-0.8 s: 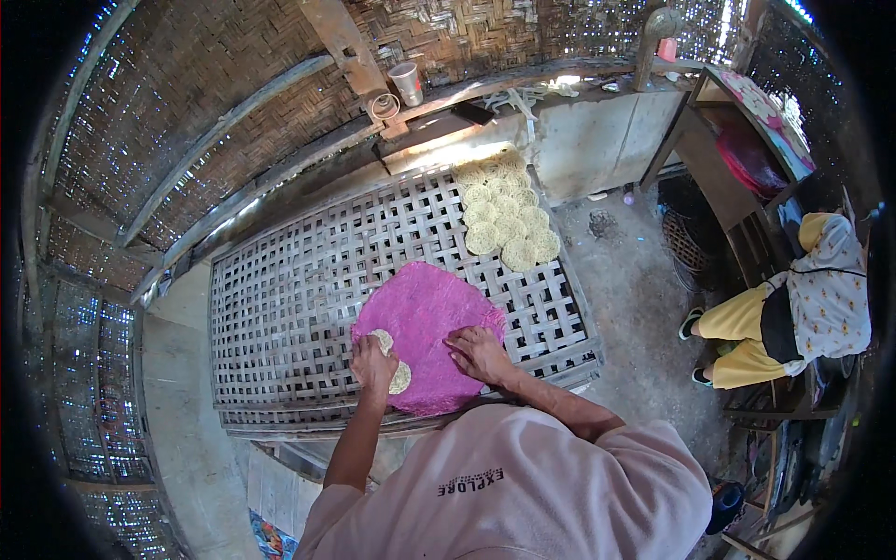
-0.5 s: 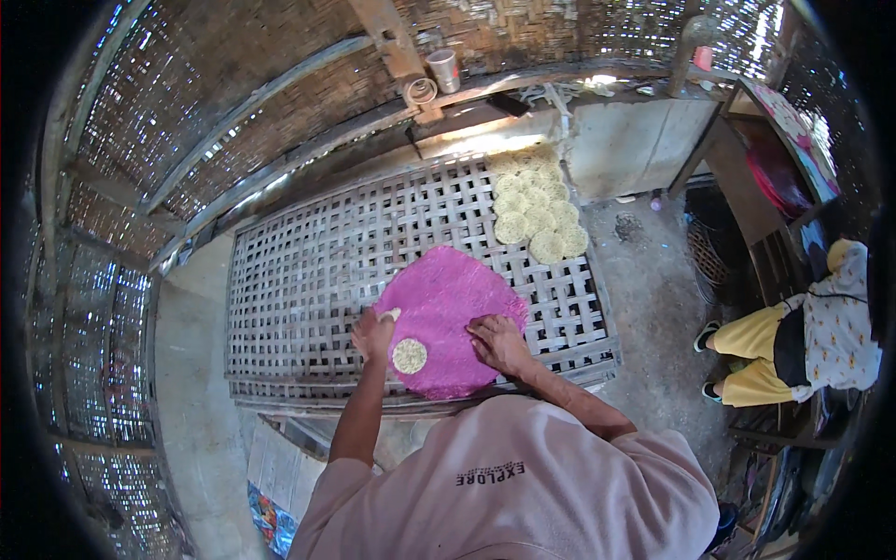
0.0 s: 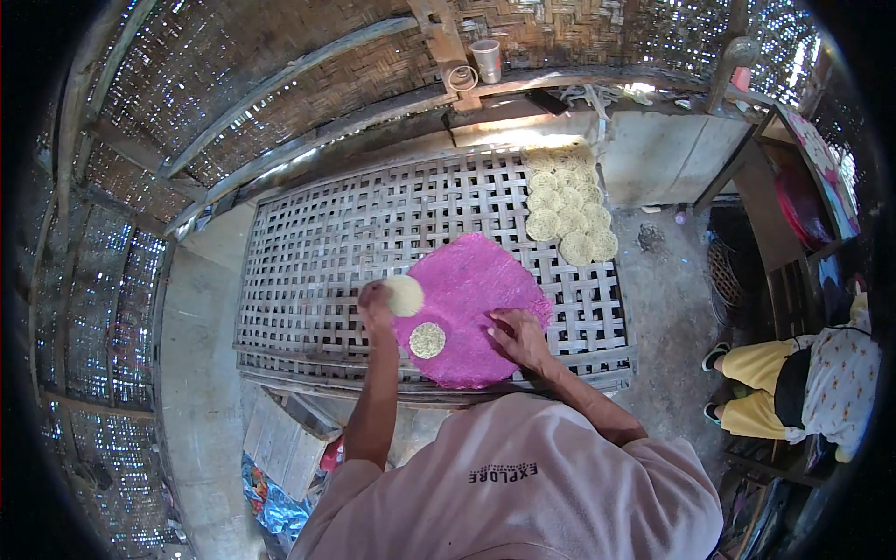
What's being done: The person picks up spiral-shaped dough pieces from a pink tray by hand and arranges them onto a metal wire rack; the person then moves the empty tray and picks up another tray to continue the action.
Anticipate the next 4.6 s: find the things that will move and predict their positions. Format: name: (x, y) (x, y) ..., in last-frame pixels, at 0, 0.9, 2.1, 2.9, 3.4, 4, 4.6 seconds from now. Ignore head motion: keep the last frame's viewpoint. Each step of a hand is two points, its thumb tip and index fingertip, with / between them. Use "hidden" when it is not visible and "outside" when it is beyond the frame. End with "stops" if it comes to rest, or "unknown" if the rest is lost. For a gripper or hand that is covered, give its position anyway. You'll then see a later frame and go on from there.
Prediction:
round spiral dough piece: (402, 295) (541, 249) stops
round spiral dough piece: (427, 340) (427, 340) (425, 355) (505, 315) (593, 268) (602, 268) (602, 268)
round pink mesh tray: (470, 311) (470, 311) (470, 311) (470, 311) (470, 311) (465, 313) (381, 266)
left hand: (381, 290)/(384, 285) (418, 359)/(414, 328) (416, 359)/(417, 352) (498, 344)/(501, 325) (415, 315)/(394, 297) (404, 318)/(391, 300) (323, 295)/(314, 298)
right hand: (492, 333)/(492, 314) (543, 245)/(543, 229) (482, 339)/(481, 319) (510, 295)/(498, 301) (598, 270)/(604, 255) (611, 286)/(622, 274) (613, 296)/(626, 284)

